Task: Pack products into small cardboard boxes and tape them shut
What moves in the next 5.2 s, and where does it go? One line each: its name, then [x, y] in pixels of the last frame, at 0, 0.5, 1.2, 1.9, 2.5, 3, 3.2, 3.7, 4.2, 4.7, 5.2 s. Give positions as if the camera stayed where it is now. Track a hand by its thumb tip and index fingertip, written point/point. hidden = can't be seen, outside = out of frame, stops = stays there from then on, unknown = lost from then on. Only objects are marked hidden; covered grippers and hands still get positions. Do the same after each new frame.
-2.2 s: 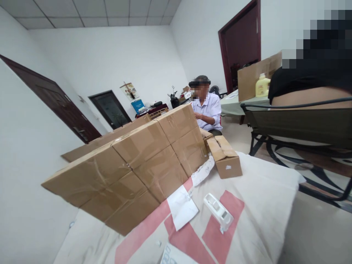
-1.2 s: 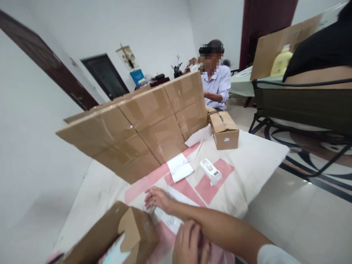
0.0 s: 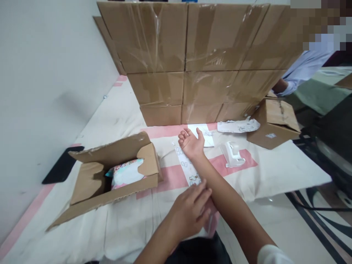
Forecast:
long cardboard box: [113, 180] [119, 170] [123, 169] [112, 175] [133, 164] stops
strip of clear tape: hidden hidden hidden hidden hidden hidden hidden hidden hidden [258, 179] [248, 173]
left hand: [206, 209]/[211, 191] [102, 182]/[77, 163] [128, 179]/[124, 161] [160, 186]/[157, 168] [242, 165]/[241, 147] [243, 165]/[237, 142] [241, 165]/[237, 141] [241, 169]/[240, 144] [242, 170]/[238, 143] [242, 171]/[237, 143] [243, 173]/[237, 144]
right hand: [195, 128]/[188, 128] [159, 161]/[149, 154] [158, 161]/[152, 148] [244, 175]/[242, 167] [255, 161]/[251, 156] [247, 140]/[242, 146] [247, 141]/[244, 146] [259, 154]/[259, 160] [253, 161]/[257, 164] [258, 173]/[258, 177] [249, 172]/[243, 176]

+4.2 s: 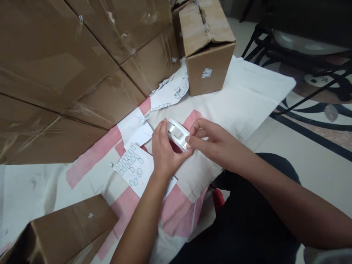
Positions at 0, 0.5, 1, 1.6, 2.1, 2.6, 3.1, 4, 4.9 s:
strip of clear tape: hidden [205, 156] [197, 149] [196, 150] [192, 152] [195, 149] [196, 150] [196, 149] [194, 152]
left hand: [193, 145]/[167, 118] [195, 146]/[167, 118] [196, 148]/[168, 119] [198, 151]/[169, 120] [197, 151]/[168, 120] [198, 150]/[168, 120] [197, 151]/[174, 123] [195, 150]/[192, 144] [192, 149]/[185, 151]
right hand: [186, 138]/[194, 139] [201, 150]/[207, 151] [194, 152]/[194, 155] [193, 155]/[191, 158] [187, 156]/[189, 163] [192, 156]/[194, 160] [191, 153]/[195, 159] [193, 156]/[196, 160] [190, 158]/[194, 163]

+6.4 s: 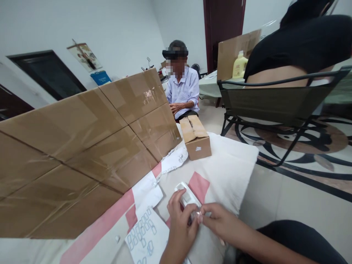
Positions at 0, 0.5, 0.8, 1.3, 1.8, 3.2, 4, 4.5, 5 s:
left hand: [194, 212]/[196, 211] [194, 212]/[196, 211] [194, 212]/[196, 212] [195, 212]/[197, 211] [193, 212]/[197, 212] [191, 204]/[188, 195] stops

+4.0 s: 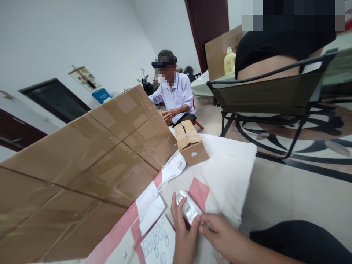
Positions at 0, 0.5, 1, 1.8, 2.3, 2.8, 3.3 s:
white tape dispenser: [189, 208] [188, 208] [190, 208] [190, 210] [191, 211] [192, 210] [181, 206]
strip of clear tape: [206, 225] [205, 226] [207, 225] [209, 226] [210, 246] [208, 249] hidden
left hand: [191, 213]/[185, 200] [191, 214]/[185, 200] [192, 215]/[186, 201] [196, 217]/[187, 201] [195, 217]/[186, 201] [196, 217]/[186, 201] [153, 220]/[160, 203]
right hand: [200, 226]/[202, 233] [198, 228]/[200, 233] [202, 227]/[204, 233] [202, 227]/[206, 236] [207, 255]/[205, 255] [202, 262]/[202, 259] [153, 252]/[149, 235]

